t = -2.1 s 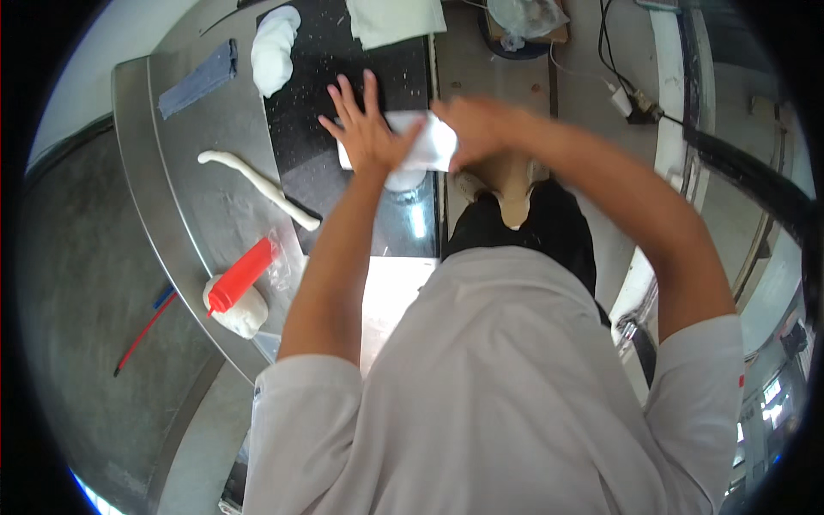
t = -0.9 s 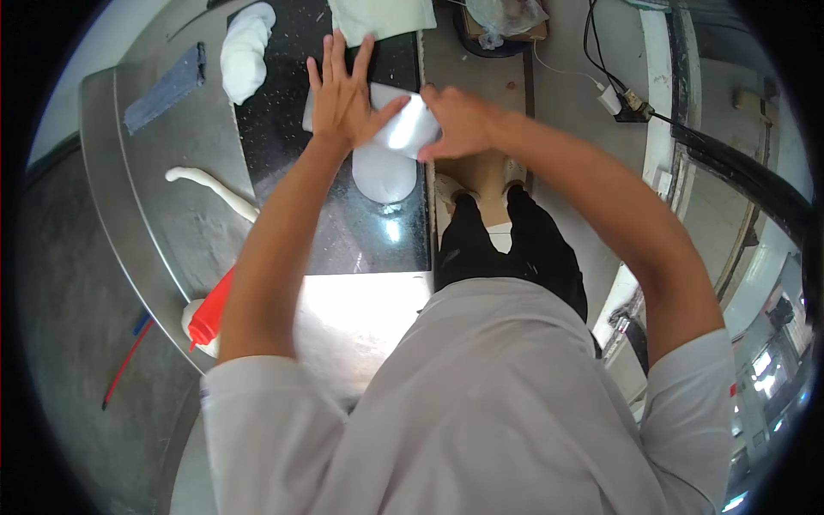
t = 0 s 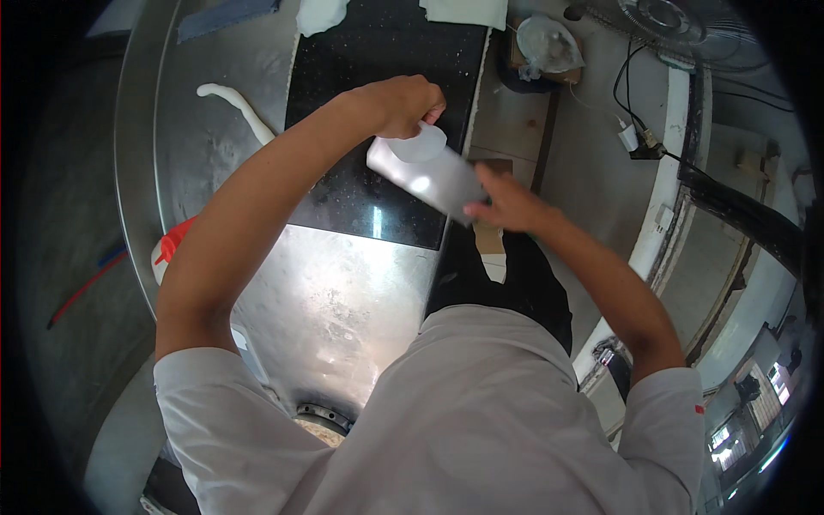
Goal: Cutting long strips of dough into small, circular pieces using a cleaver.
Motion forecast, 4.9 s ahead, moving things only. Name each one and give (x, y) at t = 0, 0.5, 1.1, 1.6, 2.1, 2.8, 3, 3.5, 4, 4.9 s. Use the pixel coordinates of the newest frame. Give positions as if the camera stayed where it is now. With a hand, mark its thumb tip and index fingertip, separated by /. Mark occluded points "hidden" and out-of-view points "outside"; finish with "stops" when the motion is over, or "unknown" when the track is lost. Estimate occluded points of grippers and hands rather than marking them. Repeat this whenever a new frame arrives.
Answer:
green-handled cleaver: (438, 180) (479, 213) (466, 123) (469, 89) (426, 69) (367, 145) (391, 152) (560, 123) (538, 88) (514, 18)
round white dough piece: (417, 142) (347, 116) (307, 38) (323, 30) stops
round white dough piece: hidden hidden hidden hidden hidden (350, 186) (344, 190) (431, 155) stops
long dough strip: (250, 115) (250, 115) (250, 115) (250, 115) (258, 122) (272, 132) stops
left hand: (413, 131)/(421, 121) (333, 115)/(320, 108) (321, 53)/(313, 50) (312, 52)/(294, 65) (328, 177)/(311, 178) (364, 183)/(348, 183) (357, 183)/(344, 184) (436, 147)/(432, 134) (453, 98)/(409, 85) (492, 114)/(441, 91)
right hand: (468, 209)/(478, 181) (506, 249)/(521, 229) (509, 139)/(518, 119) (516, 101)/(521, 85) (478, 69)/(472, 47) (418, 126)/(397, 108) (439, 149)/(426, 123) (572, 174)/(583, 166) (560, 122)/(560, 125) (533, 37)/(546, 60)

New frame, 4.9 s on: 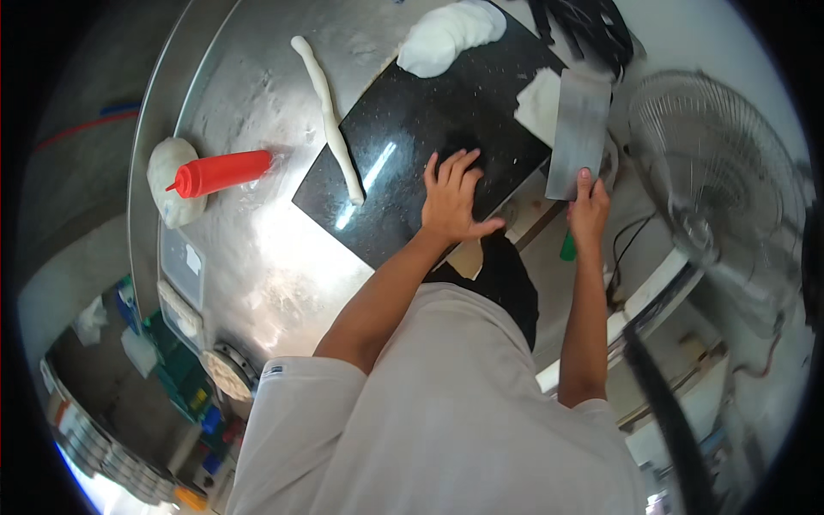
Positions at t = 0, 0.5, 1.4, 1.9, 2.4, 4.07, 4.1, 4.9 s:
green-handled cleaver: (579, 142) (489, 247) (455, 226) (465, 233) (472, 216) (480, 177) (484, 172) (457, 220)
left hand: (507, 217)/(481, 173) (475, 160)/(444, 110) (474, 227)/(496, 167) (481, 243)/(513, 193) (491, 214)/(518, 162) (496, 174)/(523, 114) (503, 173)/(530, 112) (439, 208)/(455, 207)
right hand: (582, 169)/(578, 189) (490, 283)/(503, 275) (456, 267)/(485, 237) (461, 279)/(498, 244) (478, 263)/(505, 223) (481, 220)/(506, 184) (486, 221)/(510, 184) (462, 254)/(482, 238)

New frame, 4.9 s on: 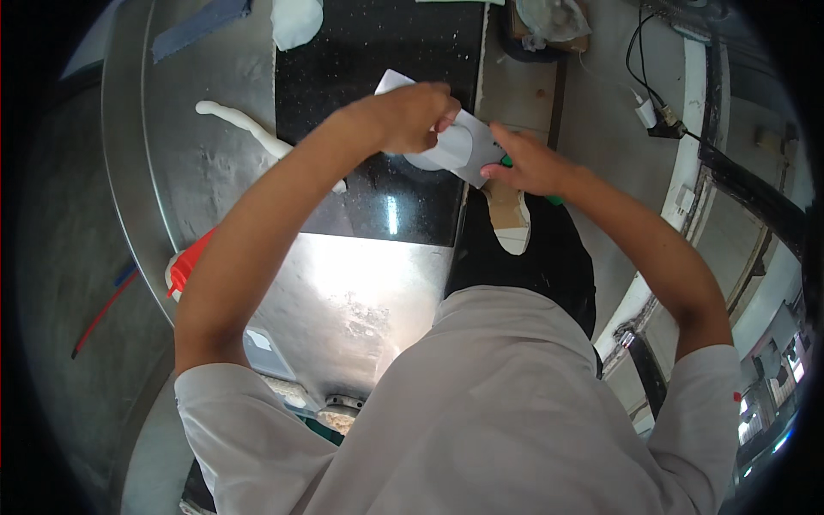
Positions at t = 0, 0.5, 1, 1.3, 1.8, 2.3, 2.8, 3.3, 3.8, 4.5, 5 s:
green-handled cleaver: (457, 139) (458, 134) (453, 168) (477, 206) (477, 164) (469, 107) (438, 44) (445, 73) (433, 133) (345, 148) (279, 150)
round white dough piece: (442, 148) (442, 145) (418, 144) (388, 111) (335, 70) (309, 52) (293, 46) stops
left hand: (424, 136)/(437, 124) (425, 132)/(439, 124) (416, 141)/(421, 133) (379, 105)/(374, 102) (326, 66)/(310, 65) (301, 63)/(280, 75) (495, 28)/(479, 26) (505, 51)/(485, 46) (492, 109)/(469, 109) (448, 248)/(416, 238) (400, 166)/(431, 174)
right hand: (485, 170)/(495, 141) (482, 167)/(496, 140) (490, 198)/(499, 170) (514, 247)/(524, 222) (529, 181)/(535, 154) (528, 116)/(527, 91) (520, 62)/(494, 32) (524, 79)/(503, 59) (516, 136)/(487, 114) (403, 179)/(402, 170) (342, 166)/(350, 151)

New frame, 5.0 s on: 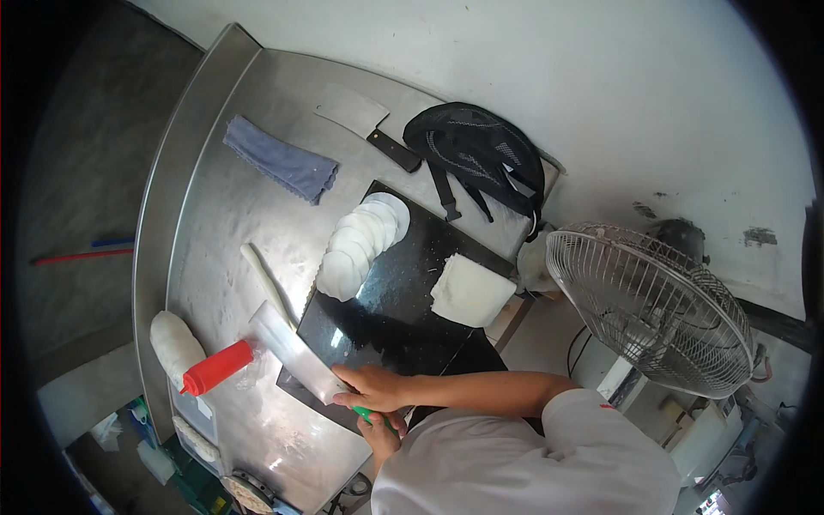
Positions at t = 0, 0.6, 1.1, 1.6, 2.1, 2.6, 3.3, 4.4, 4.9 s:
green-handled cleaver: (300, 358) (294, 432) (359, 475) (399, 496) (411, 493) (413, 496) (408, 506) (416, 509) outside
black-handled cleaver: (363, 121) (358, 150) (302, 269) (267, 383) (409, 505) (423, 496) outside outside (376, 514)
left hand: (371, 419)/(386, 412) (356, 429)/(380, 433) (391, 446)/(408, 440) (417, 468)/(429, 464) (427, 473)/(439, 464) (435, 472)/(447, 465) (434, 483)/(447, 479) (446, 487)/(453, 485) outside
right hand: (338, 398)/(345, 385) (352, 171)/(366, 147) (294, 136)/(298, 129) (312, 374)/(320, 370) (402, 484)/(393, 470) (398, 484)/(384, 469) (378, 505)/(367, 486) (385, 508)/(369, 490) (384, 504)/(397, 483)

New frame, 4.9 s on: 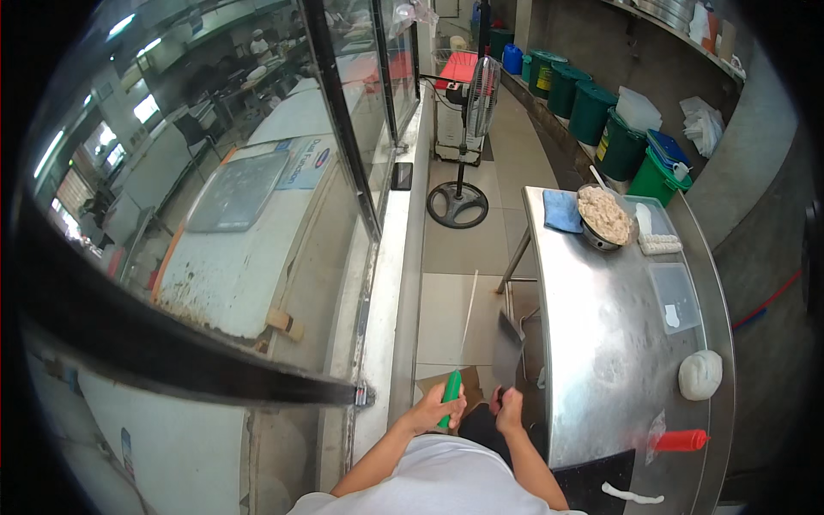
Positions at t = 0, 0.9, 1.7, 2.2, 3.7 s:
green-handled cleaver: (466, 332) (491, 157) (552, 117) (570, 98) (527, 56)
black-handled cleaver: (507, 353) hidden (559, 138) (585, 123) (527, 64)
left hand: (466, 399)/(458, 397) (472, 190)/(467, 188) (519, 114)/(521, 117) (555, 103)/(556, 106) (530, 60)/(530, 61)
right hand: (510, 387)/(495, 402) (516, 197)/(515, 213) (557, 136)/(555, 151) (585, 127)/(586, 139) (538, 65)/(538, 71)

